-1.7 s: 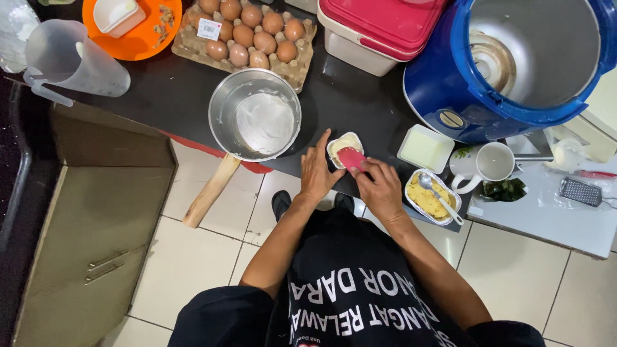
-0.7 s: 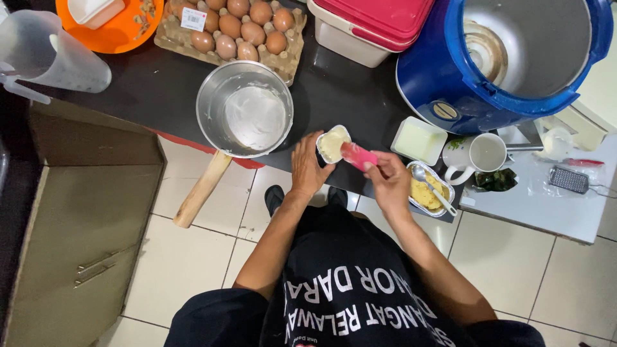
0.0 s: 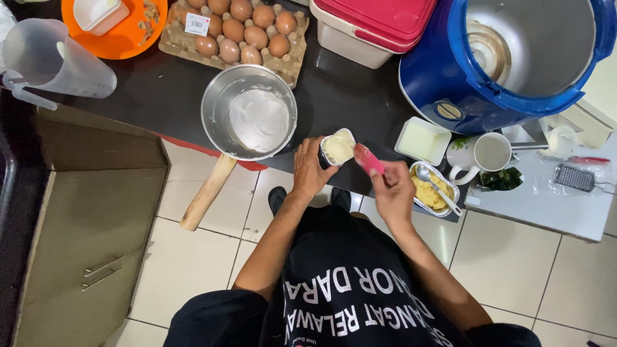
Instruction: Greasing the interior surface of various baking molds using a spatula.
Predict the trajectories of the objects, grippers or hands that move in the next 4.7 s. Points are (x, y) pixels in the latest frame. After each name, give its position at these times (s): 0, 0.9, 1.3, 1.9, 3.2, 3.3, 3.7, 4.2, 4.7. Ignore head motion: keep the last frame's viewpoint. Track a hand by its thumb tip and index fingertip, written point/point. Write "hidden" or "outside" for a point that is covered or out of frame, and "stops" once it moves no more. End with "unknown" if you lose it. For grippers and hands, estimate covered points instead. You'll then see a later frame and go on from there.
pink spatula: (368, 161) (385, 156) (362, 151) (261, 112) (261, 104) (255, 114) (269, 148) (275, 145) (287, 168)
metal saucepan with wooden handle: (248, 116) (248, 116) (258, 122) (282, 131) (301, 132) (302, 132) (298, 132) (293, 121) (300, 123)
small foil mold with cream filling: (338, 147) (325, 165) stops
left hand: (337, 166)/(323, 136) (300, 177)/(282, 150) (247, 185)/(232, 165) (261, 208)/(245, 194) (287, 205)/(274, 191) (287, 205)/(273, 190) (282, 207)/(267, 192) (278, 196)/(257, 180) (278, 197)/(259, 178)
right hand: (374, 171)/(379, 168) (391, 168)/(398, 162) (370, 161)/(374, 150) (276, 124)/(273, 121) (281, 109)/(264, 98) (277, 116)/(259, 106) (298, 148)/(271, 143) (289, 146)/(279, 134) (300, 167)/(289, 159)

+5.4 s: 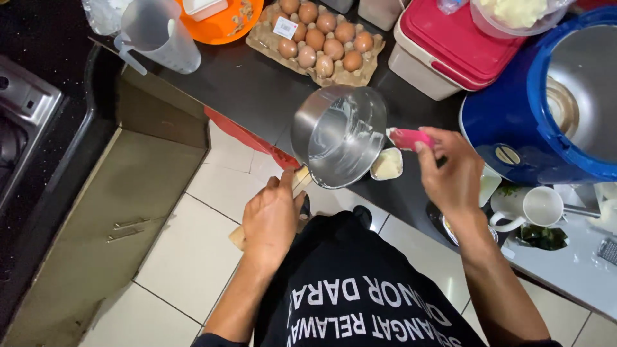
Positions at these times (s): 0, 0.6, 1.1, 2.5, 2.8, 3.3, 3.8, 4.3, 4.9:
pink spatula: (410, 140) (343, 116) (337, 145) (356, 133) (332, 142) (359, 111) (330, 127) (336, 141) (407, 148)
metal saucepan with wooden handle: (337, 138) (327, 138) (330, 140) (334, 136) (334, 133) (333, 126) (342, 132) (338, 129) (296, 123)
left hand: (302, 195)/(288, 169) (283, 169)/(283, 165) (283, 170)/(282, 161) (279, 174)/(280, 158) (292, 187)/(279, 150) (299, 189)/(283, 156) (300, 193)/(287, 160) (294, 191)/(282, 158) (279, 174)/(266, 155)
right hand: (419, 144)/(424, 130) (349, 121)/(350, 117) (343, 141)/(339, 137) (358, 125)/(360, 119) (344, 137)/(341, 130) (367, 111)/(373, 105) (349, 127)/(337, 114) (351, 136)/(344, 124) (424, 152)/(421, 143)

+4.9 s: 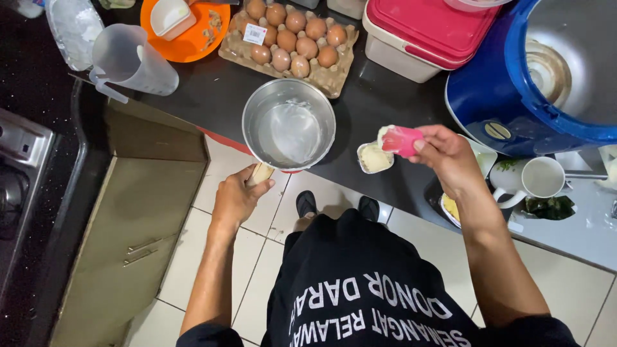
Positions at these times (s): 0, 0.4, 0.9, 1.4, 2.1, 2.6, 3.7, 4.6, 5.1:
pink spatula: (401, 141) (404, 155) (408, 162) (385, 172) (385, 177) (398, 180) (379, 165) (394, 170) (401, 174)
left hand: (273, 181)/(259, 163) (274, 180)/(260, 161) (277, 180)/(261, 161) (357, 163)/(359, 171) (357, 159)/(358, 167) (360, 167)/(358, 175) (356, 160)/(354, 168) stops
right hand: (418, 143)/(414, 134) (417, 161)/(416, 152) (416, 169)/(420, 161) (394, 188)/(393, 180) (396, 198)/(389, 189) (407, 190)/(408, 179) (390, 176)/(388, 172) (398, 180)/(403, 176) (403, 184)/(409, 180)

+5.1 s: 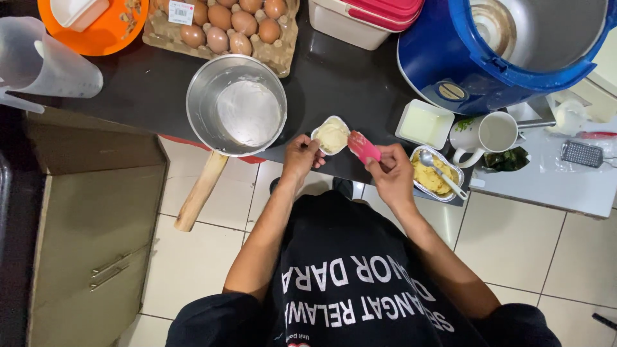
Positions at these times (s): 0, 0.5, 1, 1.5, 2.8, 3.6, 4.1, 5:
pink spatula: (364, 147) (350, 163) (367, 129) (357, 142) (355, 142) (339, 143) (329, 143) (340, 148)
left hand: (317, 140)/(316, 149) (315, 142)/(313, 150) (312, 138)/(302, 129) (316, 148)/(318, 133) (316, 148)/(316, 133) (319, 152)/(322, 134) (317, 149)/(322, 132) (325, 151)/(319, 137)
right hand: (368, 158)/(374, 153) (364, 169)/(365, 167) (372, 126)/(374, 111) (358, 138)/(363, 127) (356, 140)/(360, 128) (341, 137)/(336, 129) (347, 154)/(327, 142) (350, 163)/(349, 158)

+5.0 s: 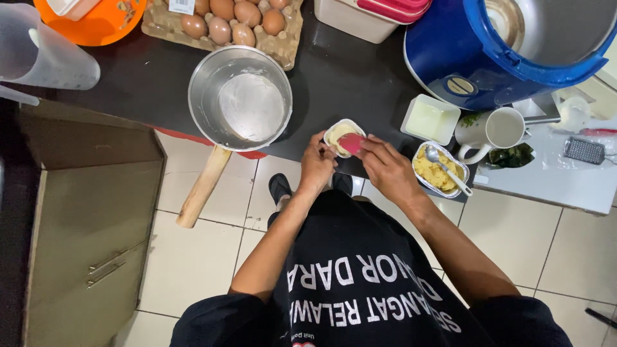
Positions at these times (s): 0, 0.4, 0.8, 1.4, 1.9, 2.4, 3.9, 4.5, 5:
pink spatula: (352, 144) (353, 150) (360, 155) (373, 157) (373, 152) (373, 146) (380, 147) (358, 127) (315, 143)
metal saucepan with wooden handle: (239, 101) (239, 101) (239, 101) (239, 101) (239, 101) (239, 101) (239, 101) (239, 101) (253, 114)
left hand: (334, 147)/(328, 133) (327, 144)/(326, 134) (326, 141)/(324, 132) (325, 139)/(326, 130) (328, 142)/(318, 138) (335, 147)/(329, 148) (327, 148)/(321, 148) (223, 178)/(221, 169) (228, 192)/(213, 176)
right hand: (362, 159)/(362, 154) (366, 169)/(365, 165) (382, 172)/(373, 166) (393, 169)/(386, 164) (385, 151)/(386, 141) (378, 137)/(382, 130) (394, 167)/(375, 155) (371, 134)/(371, 123) (327, 151)/(331, 140)

